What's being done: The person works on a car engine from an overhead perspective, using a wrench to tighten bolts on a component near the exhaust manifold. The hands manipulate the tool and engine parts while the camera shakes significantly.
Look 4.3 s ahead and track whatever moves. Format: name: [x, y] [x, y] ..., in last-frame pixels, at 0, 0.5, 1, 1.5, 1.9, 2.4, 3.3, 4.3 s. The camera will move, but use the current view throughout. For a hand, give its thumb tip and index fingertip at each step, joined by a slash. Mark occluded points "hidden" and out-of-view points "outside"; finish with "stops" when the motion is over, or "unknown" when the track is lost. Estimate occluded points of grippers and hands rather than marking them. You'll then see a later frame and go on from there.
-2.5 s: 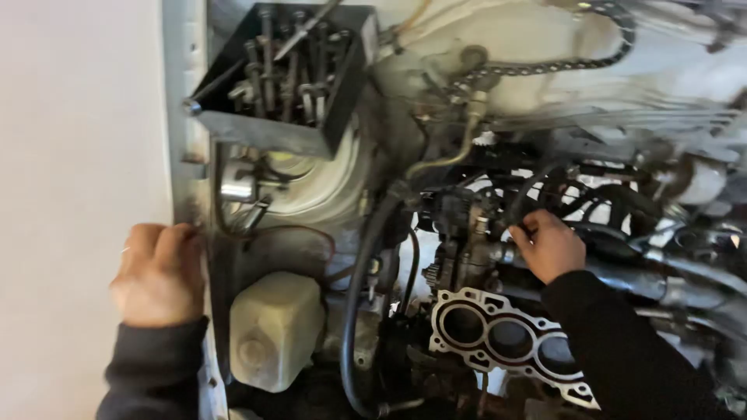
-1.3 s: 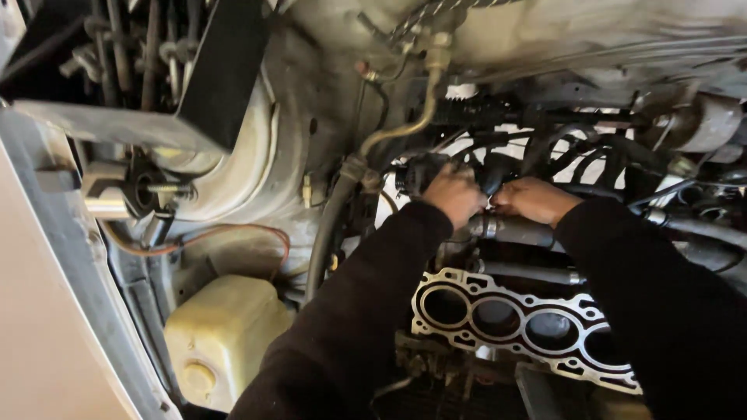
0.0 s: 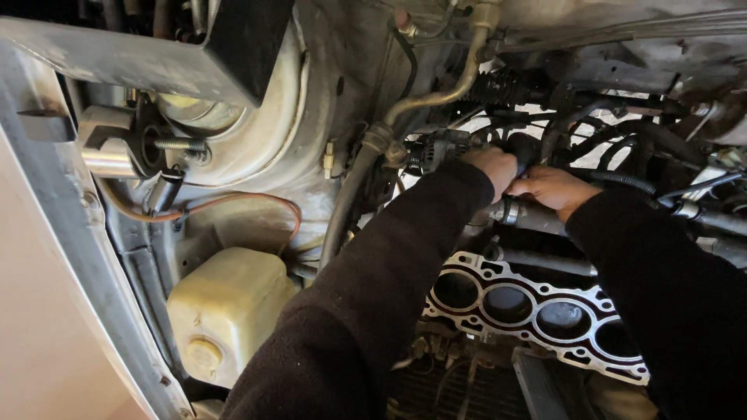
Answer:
left hand: [501, 186]/[500, 179] [501, 186]/[502, 181] [508, 191]/[503, 181] [499, 192]/[503, 190] [502, 195]/[498, 191] [498, 195]/[494, 190] [498, 199]/[495, 194] [501, 203]/[498, 191]
right hand: [511, 190]/[513, 189] [511, 191]/[503, 196] [517, 183]/[507, 188] [518, 180]/[510, 185] [521, 179]/[511, 182] [517, 178]/[519, 190] [524, 178]/[523, 189] [520, 160]/[514, 179]

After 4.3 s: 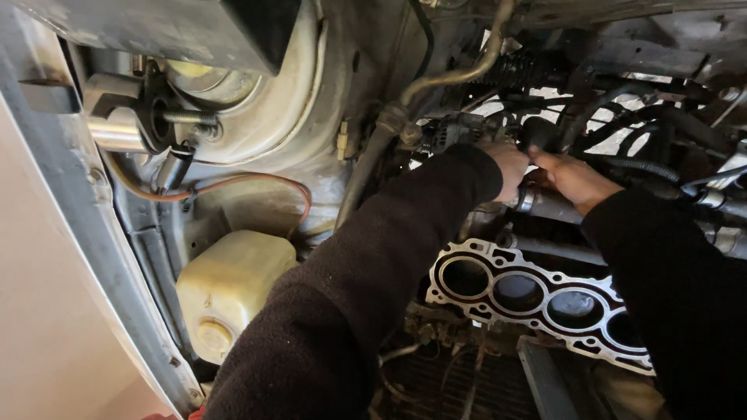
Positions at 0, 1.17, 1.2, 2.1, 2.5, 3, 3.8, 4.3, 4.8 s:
left hand: [512, 190]/[509, 178] [500, 204]/[499, 186] [500, 205]/[500, 187] [504, 210]/[507, 187] [499, 203]/[500, 188] [504, 207]/[500, 184] [504, 205]/[501, 185] [502, 208]/[502, 180] [500, 209]/[495, 187]

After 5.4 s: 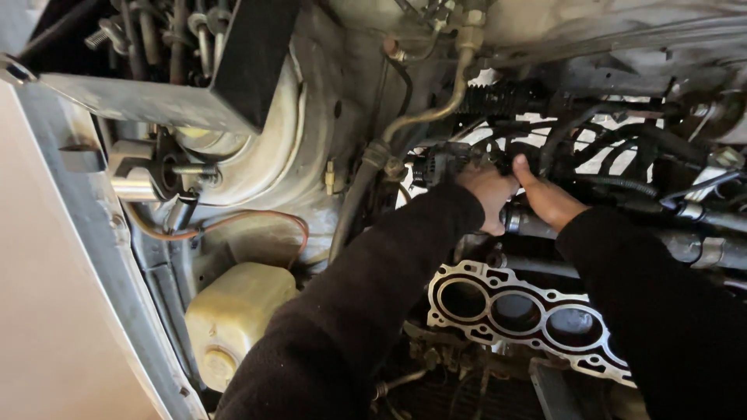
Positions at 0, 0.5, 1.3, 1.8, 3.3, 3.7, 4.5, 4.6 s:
left hand: [494, 231]/[506, 196] [495, 234]/[507, 197] [497, 229]/[508, 195] [501, 232]/[502, 210] stops

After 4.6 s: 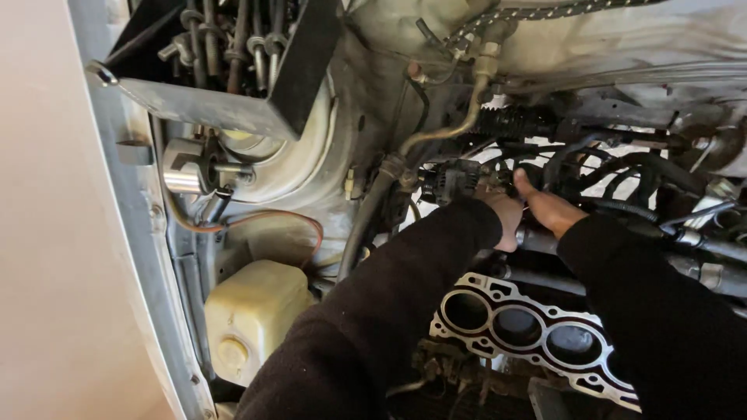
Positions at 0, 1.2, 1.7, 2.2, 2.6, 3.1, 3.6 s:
right hand: [514, 166]/[514, 189] [511, 183]/[520, 208] [512, 179]/[515, 200] [510, 183]/[522, 207] [506, 183]/[518, 210] [505, 185]/[510, 205] [504, 177]/[508, 201]

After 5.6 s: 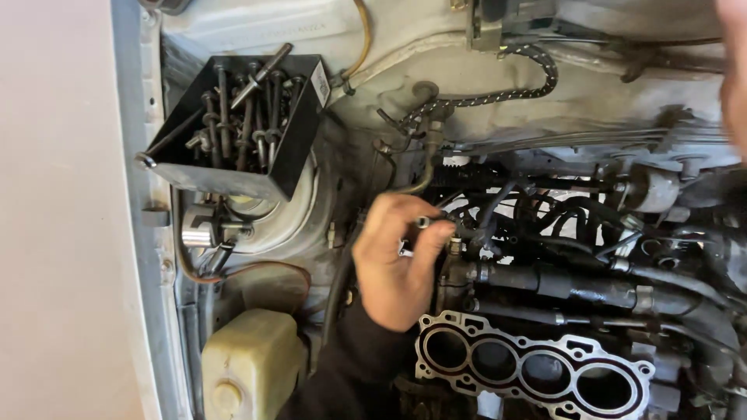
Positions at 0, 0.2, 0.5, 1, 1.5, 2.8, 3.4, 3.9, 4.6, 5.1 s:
slim steel socket extension bar: [425, 223] [450, 212] [463, 231] [474, 238] [476, 242] [479, 240] stops
left hand: [447, 218]/[432, 213] [462, 209]/[450, 203] [465, 194]/[459, 190] [483, 201]/[478, 198] [489, 205]/[478, 199] stops

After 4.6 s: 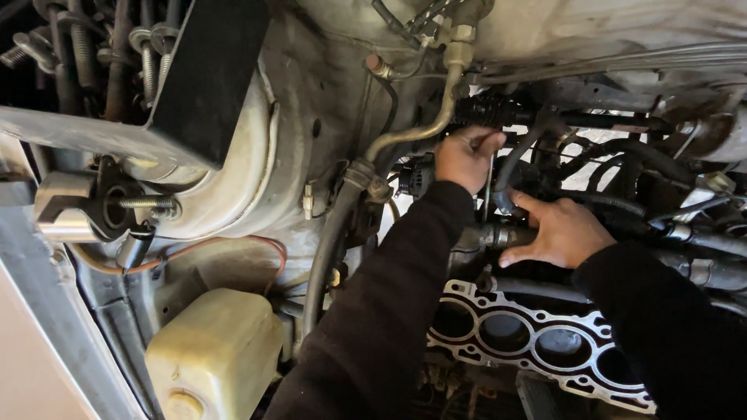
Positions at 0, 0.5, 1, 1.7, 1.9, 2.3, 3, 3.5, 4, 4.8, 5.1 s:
left hand: [500, 137]/[498, 134] [506, 141]/[498, 137] [497, 139]/[499, 137] [502, 142]/[495, 139] [496, 139]/[496, 138] [492, 139]/[493, 138] [494, 140]/[493, 135] [478, 191]/[469, 181] [480, 197]/[469, 187] stops
right hand: [505, 267]/[513, 193] [501, 264]/[508, 188] [502, 265]/[503, 192] [504, 263]/[502, 193] [504, 264]/[503, 190] [503, 243]/[508, 189] [492, 158]/[490, 160] [483, 157]/[475, 136] [478, 155]/[487, 142] [489, 156]/[483, 138] [489, 156]/[483, 143]

